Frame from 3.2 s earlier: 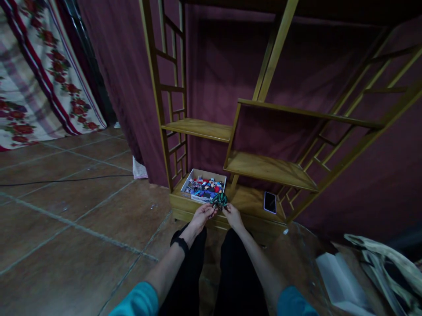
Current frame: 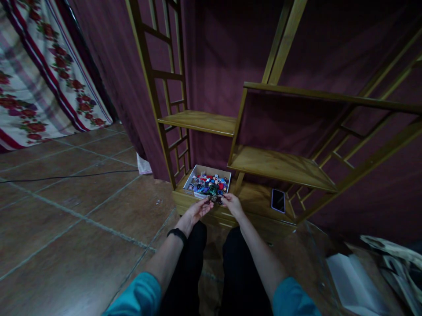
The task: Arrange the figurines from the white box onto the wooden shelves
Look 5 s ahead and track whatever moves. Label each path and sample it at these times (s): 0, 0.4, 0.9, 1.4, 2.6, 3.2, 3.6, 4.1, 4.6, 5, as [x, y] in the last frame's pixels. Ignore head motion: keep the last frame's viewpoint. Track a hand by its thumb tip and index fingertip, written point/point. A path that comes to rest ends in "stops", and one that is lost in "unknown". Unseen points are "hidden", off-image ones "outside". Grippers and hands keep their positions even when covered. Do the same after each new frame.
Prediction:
left hand: [208, 198]/[211, 201] [210, 201]/[210, 202] [213, 203]/[211, 203] [214, 205]/[211, 202] [210, 201]/[205, 194] [210, 202]/[208, 194] [210, 202]/[209, 197] [214, 205]/[214, 201] [213, 204]/[211, 202] [210, 201]/[210, 202]
right hand: [222, 199]/[222, 197] [222, 198]/[222, 197] [227, 192]/[222, 194] [226, 194]/[223, 193] [226, 198]/[228, 198] [224, 200]/[224, 197] [224, 200]/[225, 198] [226, 197]/[228, 197] [224, 197]/[225, 196] [228, 197]/[227, 196]

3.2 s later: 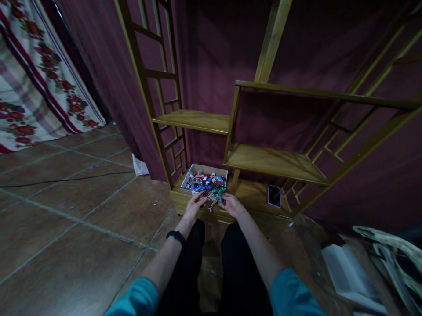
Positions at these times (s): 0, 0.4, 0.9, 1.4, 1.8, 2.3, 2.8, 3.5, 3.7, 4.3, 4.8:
green caped figurine: [216, 195] [215, 195] [216, 192] [213, 191] [211, 190] [210, 189] [208, 188] [209, 188] [209, 188] [212, 190] [214, 192]
left hand: [207, 199]/[205, 192] [207, 199]/[206, 195] [211, 202]/[210, 198] [210, 201]/[208, 199] [206, 199]/[206, 200] [205, 198]/[207, 200] [204, 197]/[206, 199] [204, 197]/[206, 199] [204, 197]/[205, 199] [207, 200]/[207, 199] [210, 203]/[209, 201]

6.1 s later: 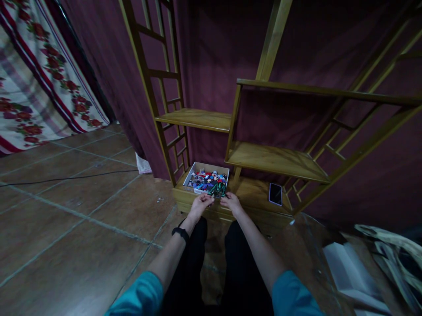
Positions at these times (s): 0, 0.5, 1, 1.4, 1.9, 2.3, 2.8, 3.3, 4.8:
green caped figurine: [218, 190] [218, 191] [223, 195] [225, 194] [227, 196] [229, 199] [230, 199] [273, 157] [356, 54]
left hand: [215, 200]/[210, 199] [215, 201]/[212, 200] [219, 205]/[216, 201] [218, 204]/[218, 195] [217, 207]/[220, 196] [217, 209]/[222, 199] [220, 208]/[223, 199] [261, 172]/[256, 171] unknown
right hand: [220, 198]/[223, 195] [220, 199]/[223, 195] [222, 201]/[224, 196] [223, 198]/[225, 193] [226, 199]/[227, 194] [229, 201]/[229, 197] [232, 203]/[232, 198] [281, 174]/[279, 163] [355, 80]/[362, 78]

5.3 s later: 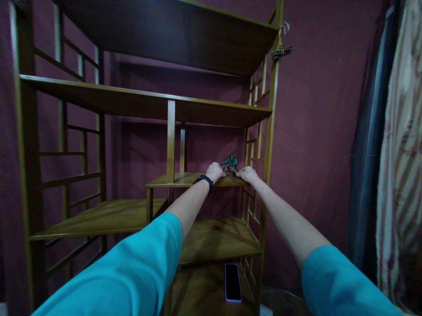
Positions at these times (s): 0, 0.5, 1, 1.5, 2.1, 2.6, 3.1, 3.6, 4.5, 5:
silver-white figurine: hidden hidden hidden hidden [117, 303] [106, 310] outside outside outside outside
right hand: [236, 175]/[239, 174] [236, 175]/[239, 175] [245, 172]/[244, 168] outside outside outside outside outside outside outside

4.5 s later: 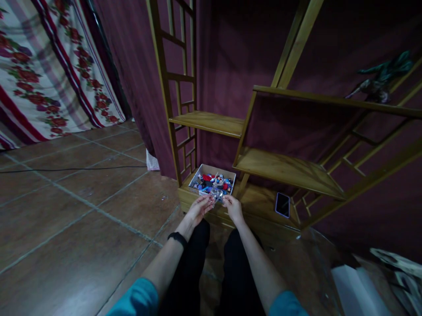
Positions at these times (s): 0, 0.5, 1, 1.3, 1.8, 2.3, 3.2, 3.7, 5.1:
silver-white figurine: [216, 194] [217, 195] [221, 198] [226, 208] [226, 205] [215, 199] [218, 196] [218, 193] [217, 193]
left hand: [209, 199]/[211, 196] [214, 202]/[215, 199] [219, 203]/[219, 203] [222, 207]/[221, 206] [219, 207]/[220, 206] [217, 201]/[214, 201] [218, 203]/[215, 203] [214, 201]/[212, 197] [219, 200]/[217, 202]

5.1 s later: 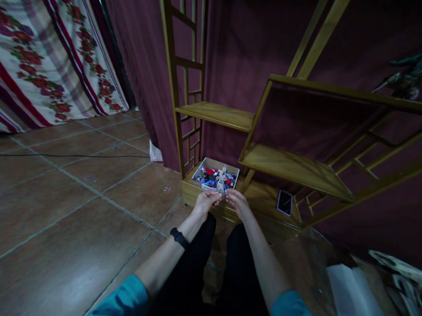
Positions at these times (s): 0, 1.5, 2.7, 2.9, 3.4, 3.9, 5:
left hand: [223, 195]/[221, 197] [216, 200]/[217, 201] [219, 202]/[217, 202] [219, 202]/[217, 202] [218, 202]/[218, 204] [218, 201]/[217, 202] [218, 198]/[213, 197]

